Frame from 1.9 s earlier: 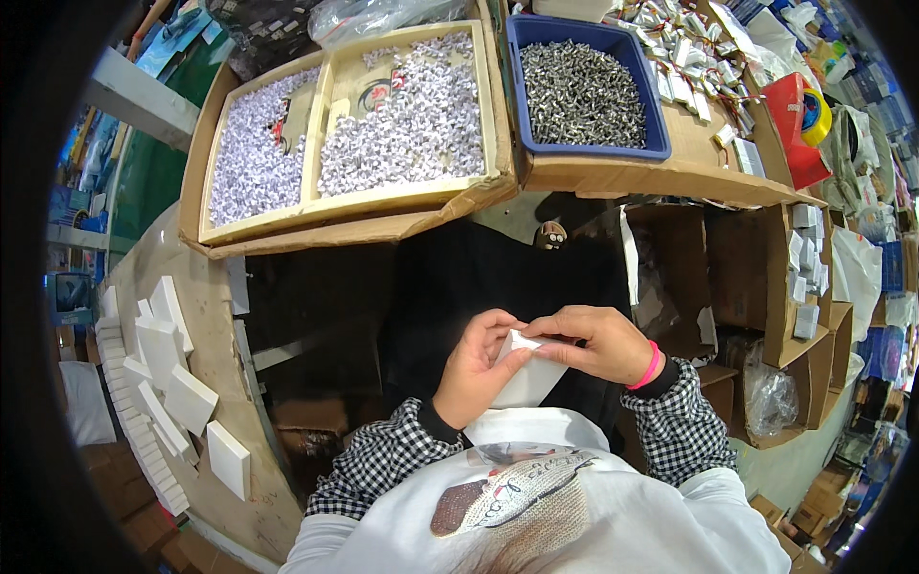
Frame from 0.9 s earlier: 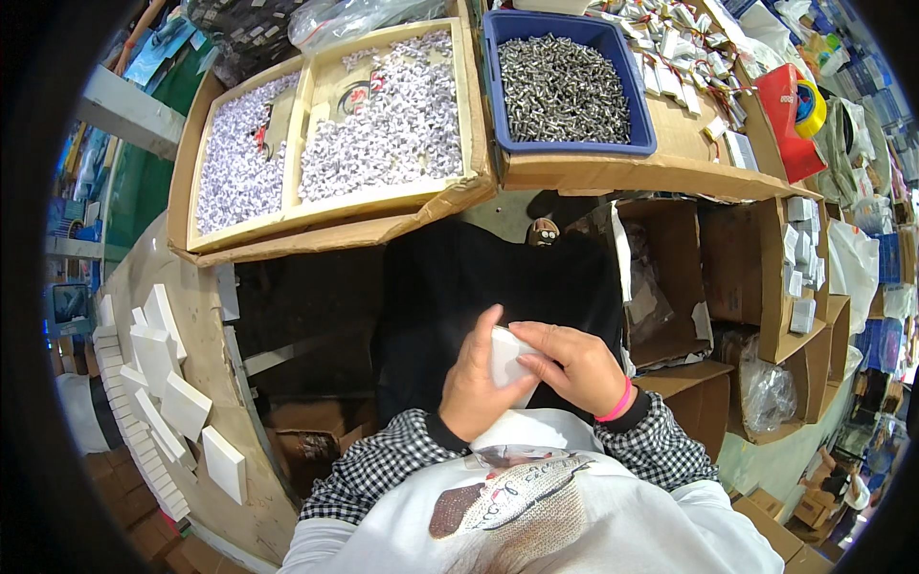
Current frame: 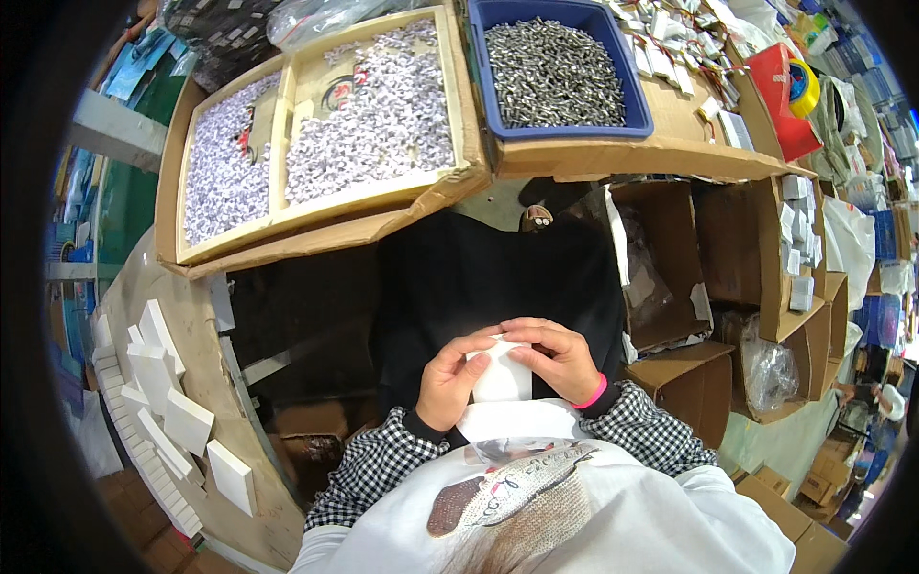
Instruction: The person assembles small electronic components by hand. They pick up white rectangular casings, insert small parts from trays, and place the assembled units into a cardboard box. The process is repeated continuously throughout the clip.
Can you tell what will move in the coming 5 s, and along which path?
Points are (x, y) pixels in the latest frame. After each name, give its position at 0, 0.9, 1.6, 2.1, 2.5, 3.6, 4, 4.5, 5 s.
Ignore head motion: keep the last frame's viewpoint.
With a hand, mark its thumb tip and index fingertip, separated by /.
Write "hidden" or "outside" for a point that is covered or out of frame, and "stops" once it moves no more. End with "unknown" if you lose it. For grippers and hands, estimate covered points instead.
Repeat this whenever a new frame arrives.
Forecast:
small white cardboard box: (500, 372) (478, 352) (478, 348) (470, 351) (483, 354) (493, 355) (498, 361) (482, 354) (327, 362)
piece of clear tape: hidden hidden (817, 122) (793, 147) (759, 182) (492, 345) hidden hidden hidden
left hand: (486, 360)/(494, 344) (486, 337)/(486, 324) (485, 333)/(486, 319) (482, 335)/(481, 321) (487, 348)/(482, 328) (489, 364)/(475, 321) (488, 360)/(487, 342) (484, 357)/(460, 324) (430, 320)/(452, 309)
right hand: (514, 355)/(506, 336) (827, 155)/(818, 149) (827, 131)/(816, 128) (794, 151)/(784, 148) (762, 197)/(755, 191) (504, 343)/(512, 321) (496, 353)/(509, 319) (497, 378)/(500, 349) (321, 391)/(320, 347)

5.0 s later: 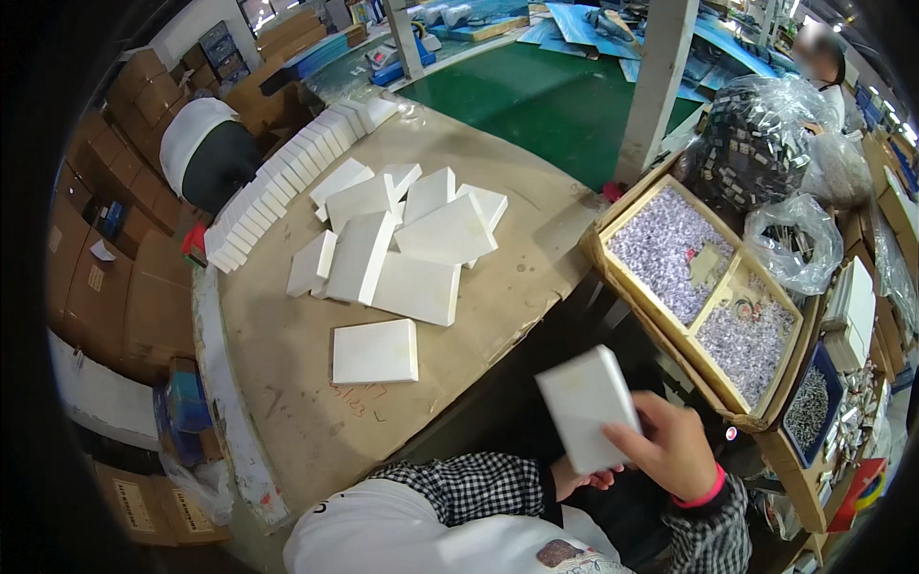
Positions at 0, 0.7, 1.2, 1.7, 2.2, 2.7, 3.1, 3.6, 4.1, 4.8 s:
small white cardboard box: (590, 410) (376, 237) stops
small white cardboard box: (859, 306) (859, 306) (854, 308) (818, 395) (695, 472) (677, 484) (693, 475) (694, 465) (688, 488) (676, 496)
left hand: (615, 446)/(623, 451) (605, 436)/(606, 441) (608, 442)/(609, 445) (655, 467)/(678, 463) (635, 534)/(706, 456) (627, 494)/(682, 448) (643, 493)/(681, 441) (652, 489)/(678, 436) (659, 484)/(681, 470) (664, 483)/(679, 470)
right hand: (608, 431)/(617, 407) (770, 422)/(765, 408) (855, 341)/(845, 359) (811, 451)/(802, 462) (683, 501)/(679, 492) (685, 500)/(695, 469) (710, 485)/(722, 458) (677, 475)/(690, 458) (682, 495)/(699, 474) (696, 504)/(692, 486)

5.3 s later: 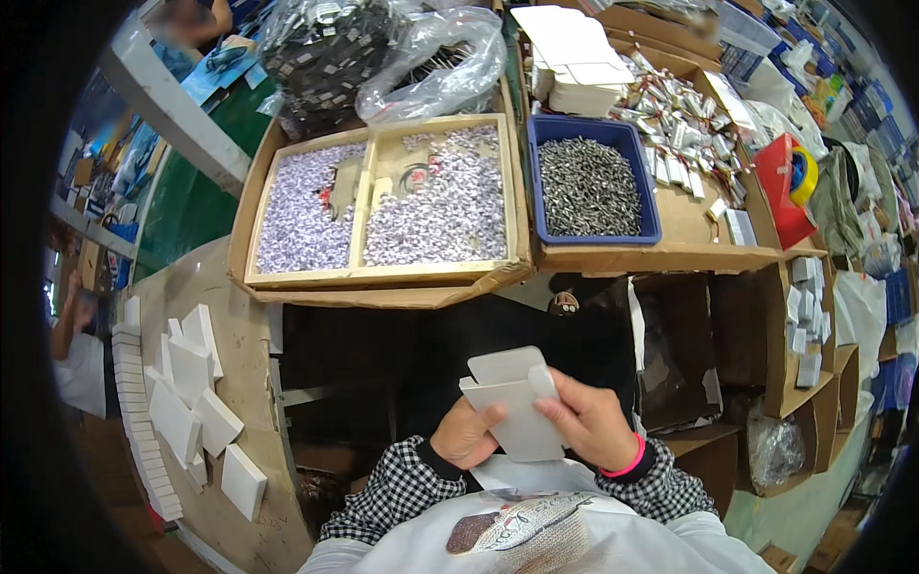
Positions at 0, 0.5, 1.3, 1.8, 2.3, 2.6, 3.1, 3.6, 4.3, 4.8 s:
small white cardboard box: (517, 410) (507, 397) (523, 399) (523, 409) (524, 426) (526, 426) (529, 431) (540, 430) (558, 416) (558, 419)
left hand: (497, 404)/(522, 374) (454, 369)/(500, 349) (504, 394)/(499, 357) (504, 400)/(496, 362) (500, 404)/(505, 390) (499, 393)/(501, 372) (508, 405)/(514, 392) (533, 414)/(527, 378) (581, 443)/(546, 376) (576, 443)/(541, 377)
right hand: (543, 406)/(537, 370) (530, 393)/(531, 358) (541, 399)/(542, 364) (547, 402)/(557, 365) (548, 408)/(548, 388) (558, 401)/(556, 374) (560, 406)/(554, 392) (564, 411)/(562, 394) (578, 405)/(571, 385) (576, 407)/(571, 389)

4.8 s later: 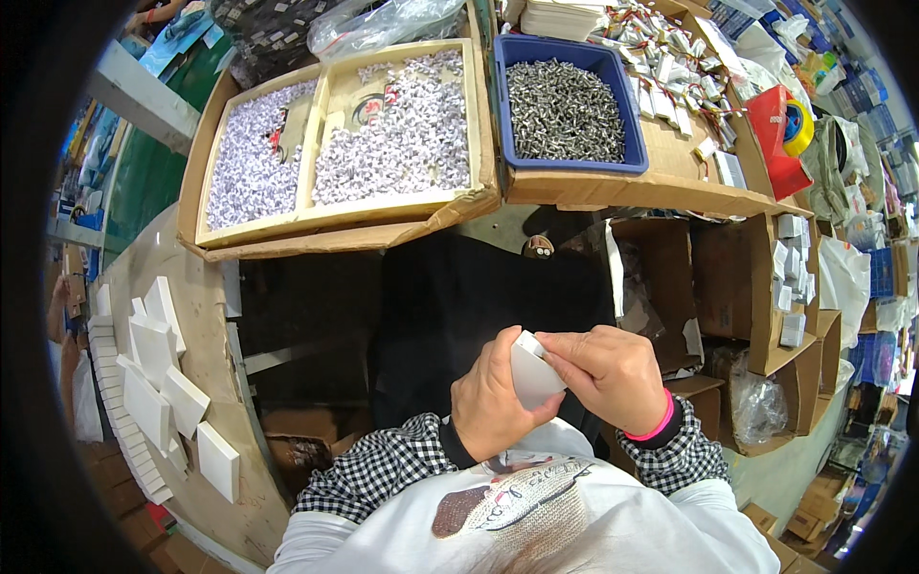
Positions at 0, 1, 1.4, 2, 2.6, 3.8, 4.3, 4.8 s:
small white cardboard box: (534, 372) (497, 379) (496, 386) (500, 383) (490, 375) (488, 375) (486, 373) (492, 381)
piece of clear tape: hidden hidden hidden hidden hidden (790, 183) (682, 236) (500, 355)
left hand: (555, 397)/(515, 325) (498, 375)/(475, 315) (473, 366)/(479, 341) (493, 361)/(483, 336) (485, 345)/(475, 321) (482, 343)/(470, 320) (482, 355)/(467, 329) (500, 376)/(484, 338)
right hand: (554, 358)/(548, 338) (519, 359)/(518, 331) (511, 371)/(514, 344) (518, 350)/(513, 333) (806, 173)/(794, 168) (793, 191)/(785, 187) (678, 255)/(671, 254) (515, 354)/(519, 323)

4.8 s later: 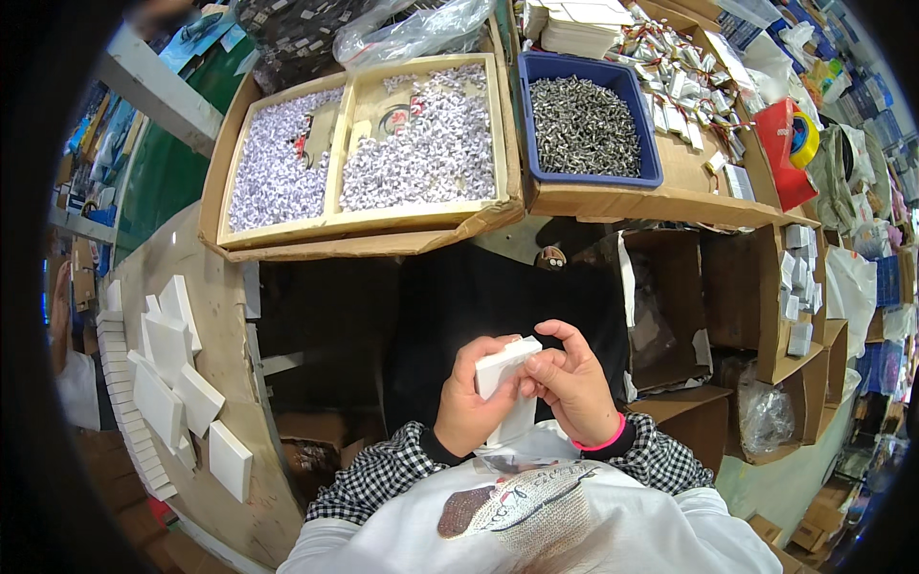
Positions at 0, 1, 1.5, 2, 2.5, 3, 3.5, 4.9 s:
small white cardboard box: (510, 386) (504, 395) (534, 393) (538, 376) (537, 367) (538, 363) (538, 359) (477, 365)
small silver battery with wire: (715, 162) (715, 162) (715, 162) (715, 162) (715, 162) (670, 174) hidden hidden
left hand: (518, 381)/(503, 344) (506, 371)/(502, 360) (526, 430)/(553, 345) (544, 422)/(553, 340) (543, 392)/(553, 337) unknown
right hand: (534, 359)/(536, 330) (504, 394)/(513, 367) (532, 367)/(523, 353) (705, 248)/(691, 248) (714, 208)/(731, 199) (664, 199)/(656, 189) (672, 209)/(666, 213) (459, 231)/(413, 168)

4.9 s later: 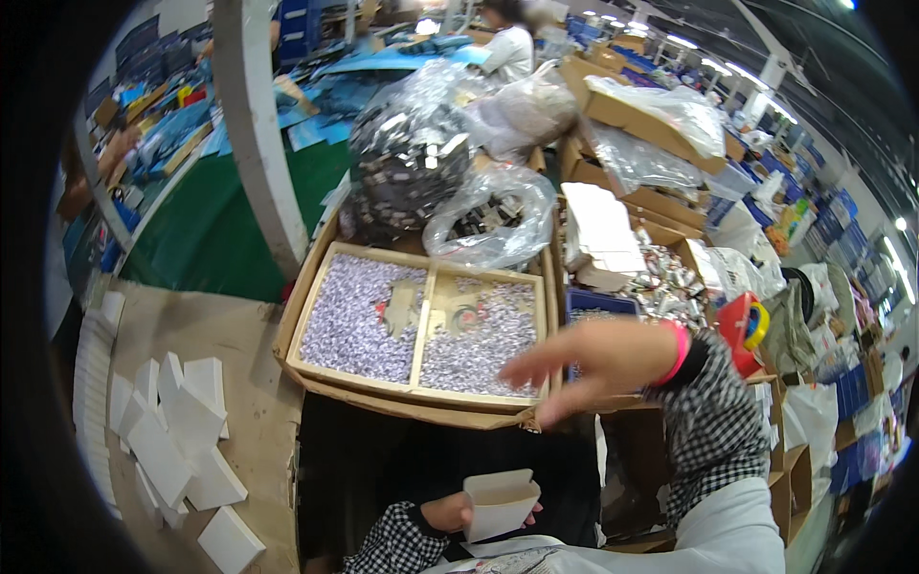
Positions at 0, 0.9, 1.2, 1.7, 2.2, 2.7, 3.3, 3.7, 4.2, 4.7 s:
small white cardboard box: (500, 507) (621, 353) (609, 346) (609, 346) (609, 346) (609, 346) (609, 346) (609, 346) (609, 346) hidden
clear plastic bag of black parts: (409, 155) (409, 155) (425, 147) (399, 143) (397, 136) (412, 134) (406, 172) (405, 169) (396, 183) (376, 168)
left hand: (465, 510)/(528, 487) (472, 208)/(460, 140) (460, 141)/(467, 89) (348, 42)/(345, 44) (328, 32)/(330, 27) (410, 77)/(388, 79) (377, 92)/(377, 92) (383, 96)/(387, 101) (384, 98)/(386, 111) (381, 94)/(389, 115)
right hand: (549, 424)/(508, 375) (589, 319)/(578, 311) (608, 261)/(605, 252) (487, 85)/(475, 78) (408, 65)/(399, 52) (404, 25)/(405, 30) (394, 99)/(388, 110) (410, 72)/(408, 88) (365, 67)/(370, 94) (383, 62)/(382, 97)

